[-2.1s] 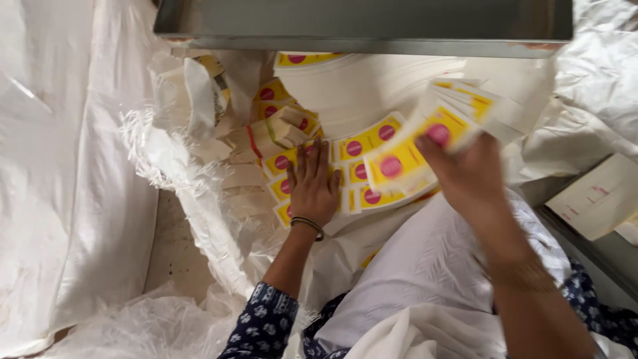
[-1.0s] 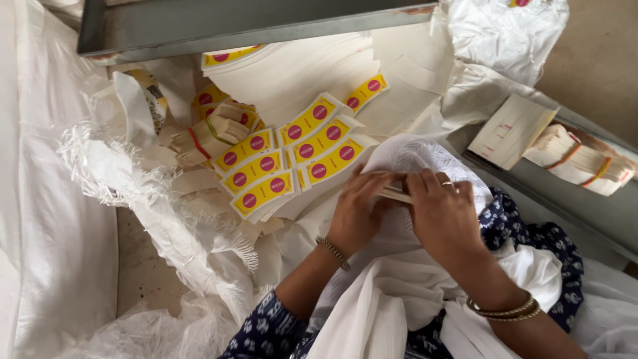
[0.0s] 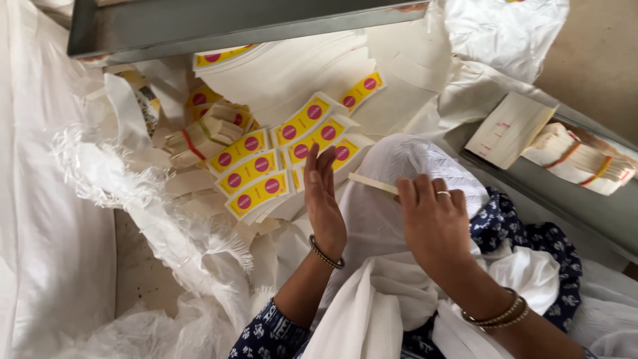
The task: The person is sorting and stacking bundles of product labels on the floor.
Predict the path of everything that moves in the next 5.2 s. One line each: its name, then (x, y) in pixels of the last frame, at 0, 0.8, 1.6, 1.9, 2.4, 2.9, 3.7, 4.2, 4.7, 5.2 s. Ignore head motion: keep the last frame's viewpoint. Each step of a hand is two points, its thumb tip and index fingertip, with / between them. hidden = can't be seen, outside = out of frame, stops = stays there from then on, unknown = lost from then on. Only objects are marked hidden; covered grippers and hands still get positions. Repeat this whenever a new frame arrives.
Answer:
thin stack of yellow labels: (384, 187) (391, 185) (463, 189) (635, 188) outside (535, 145) (551, 142) hidden hidden hidden
rubber-banded bundle of paper strips: (579, 160) (579, 160) (579, 160) (568, 158) (587, 212) (616, 193) (577, 172) (568, 152) hidden hidden
left hand: (336, 178)/(334, 148) (359, 189)/(354, 156) (427, 150)/(435, 134) (556, 152)/(579, 135) (578, 181)/(598, 171) (503, 139)/(515, 121) (511, 167)/(550, 120) (277, 152)/(267, 139) (272, 198)/(264, 160) (239, 155)/(231, 141)
right hand: (401, 196)/(406, 184) (405, 201)/(403, 180) (471, 188)/(473, 181) outside/(636, 182) outside (526, 141)/(536, 146) (552, 176)/(576, 147) (551, 128)/(568, 111) (435, 174)/(436, 155) (288, 208)/(297, 192)

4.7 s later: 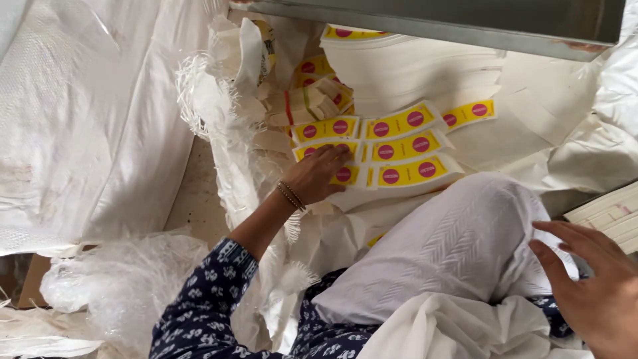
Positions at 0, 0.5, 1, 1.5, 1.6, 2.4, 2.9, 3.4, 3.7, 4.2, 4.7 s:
thick stack of yellow labels: (326, 153) (326, 153) (340, 161) (350, 160) (350, 160) (469, 231) outside (627, 318) (613, 324) outside (631, 316)
left hand: (340, 190)/(349, 153) (322, 139)/(320, 124) (332, 157)/(327, 126) (332, 150)/(337, 128) (332, 157)/(331, 138) (422, 223)/(423, 208) (565, 324)/(590, 270) (554, 282)/(551, 257) (583, 280)/(562, 264) outside (601, 303)/(580, 271)
right hand: (532, 237)/(542, 220) (353, 207)/(364, 194) (356, 200)/(366, 190) (355, 200)/(365, 190) (354, 201)/(365, 189) (465, 249)/(477, 220) (588, 310)/(610, 322) (601, 308)/(597, 294) (616, 315)/(601, 297) (606, 325)/(628, 323) outside/(606, 277)

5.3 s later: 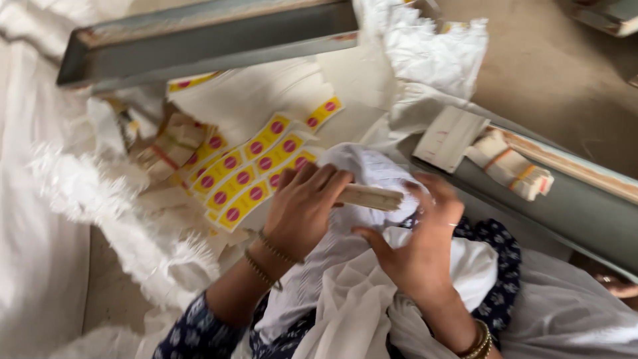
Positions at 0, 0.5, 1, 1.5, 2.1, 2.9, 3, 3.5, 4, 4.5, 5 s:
thick stack of yellow labels: (361, 196) (334, 190) (333, 186) (358, 193) (346, 201) (325, 182) (321, 181) (355, 169) (594, 177) (567, 156) (469, 152)
rubber-banded bundle of paper strips: (509, 166) (509, 166) (509, 166) (509, 166) (509, 166) (509, 166) (509, 166) (509, 166) (521, 177) (538, 186) (538, 186)
left hand: (343, 198)/(351, 181) (282, 200)/(294, 174) (333, 196)/(312, 158) (342, 202)/(347, 168) (325, 197)/(338, 179) (270, 182)/(284, 152) (303, 190)/(297, 152) (343, 167)/(348, 146) (515, 169)/(535, 160) (486, 151)/(497, 145) (447, 163)/(462, 141)
right hand: (364, 224)/(408, 176) (345, 207)/(354, 179) (350, 201)/(352, 180) (423, 194)/(389, 173) (348, 213)/(353, 182) (322, 192)/(342, 182) (322, 192)/(342, 182) (366, 190)/(378, 181) (609, 179)/(604, 178) (570, 155)/(572, 157) (467, 150)/(485, 147)

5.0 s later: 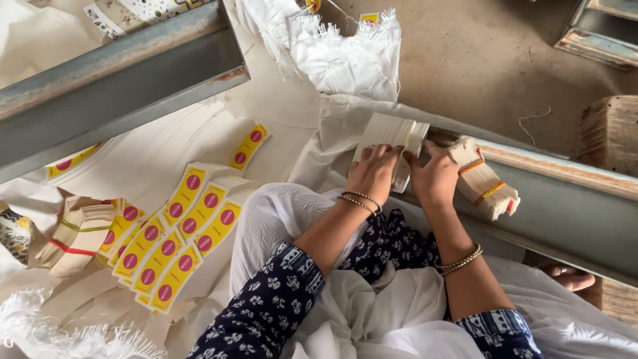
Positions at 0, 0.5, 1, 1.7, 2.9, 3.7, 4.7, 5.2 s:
rubber-banded bundle of paper strips: (482, 179) (482, 179) (482, 179) (482, 179) (482, 179) (482, 179) (482, 179) (454, 151)
left hand: (391, 172)/(400, 147) (410, 196)/(409, 140) (390, 172)/(409, 142) (399, 175)/(431, 160) (380, 193)/(389, 193) (386, 198)/(390, 200) (401, 172)/(425, 150) (402, 150)/(429, 120)
right hand: (409, 154)/(426, 146) (418, 159)/(426, 141) (409, 163)/(425, 141) (414, 170)/(424, 147) (408, 167)/(423, 146) (406, 169)/(423, 141) (414, 174)/(419, 148) (455, 174)/(463, 154)

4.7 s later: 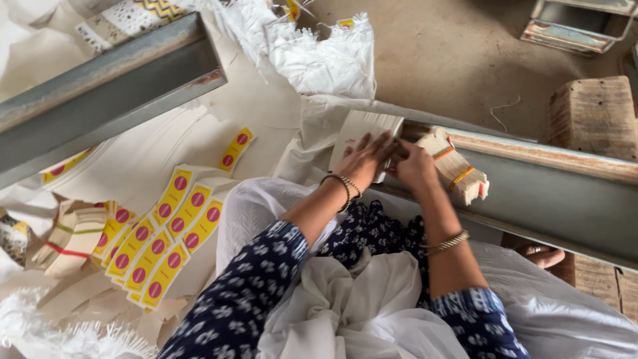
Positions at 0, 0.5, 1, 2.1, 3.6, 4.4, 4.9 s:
stack of yellow labels: (188, 211) (188, 211) (188, 211) (193, 207) (164, 217) (197, 202) (194, 203)
rubber-banded bundle of paper strips: (453, 166) (432, 139) (333, 187) stops
left hand: (378, 162)/(398, 139) (380, 141)/(401, 111) (224, 226)/(186, 197) (180, 224)/(178, 213) (147, 224)/(138, 204) (169, 232)/(161, 206) (166, 233)/(146, 209)
right hand: (391, 164)/(395, 138) (435, 162)/(441, 143) (357, 149)/(362, 131) (196, 198)/(223, 196) (155, 239)/(155, 211) (186, 215)/(195, 198) (191, 214)/(198, 197)

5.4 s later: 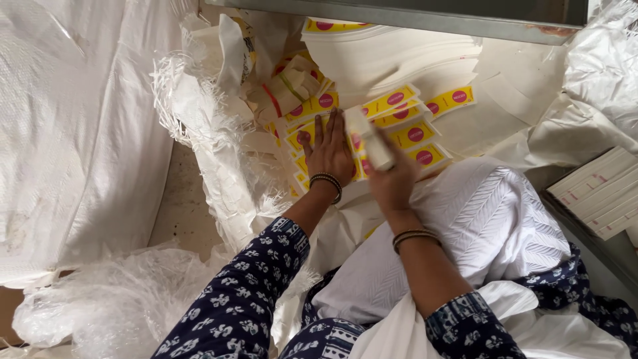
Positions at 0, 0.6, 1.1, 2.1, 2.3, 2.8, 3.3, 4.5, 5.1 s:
stack of yellow labels: (369, 138) (335, 156) (377, 132) (388, 125) (389, 125) (371, 133) (431, 108) (529, 242) (519, 248)
left hand: (342, 139)/(338, 112) (341, 145)/(332, 113) (341, 140)/(330, 113) (337, 133)/(326, 108) (335, 131)/(324, 106) (333, 130)/(323, 107) (333, 133)/(323, 109) (555, 273)/(528, 225) (533, 237)/(518, 204)
right hand: (372, 147)/(383, 134) (350, 176)/(342, 140) (366, 150)/(380, 133) (376, 140)/(387, 119) (392, 135)/(408, 133) (378, 138)/(396, 129) (430, 116)/(455, 92) (496, 253)/(527, 247) (558, 252)/(520, 227)

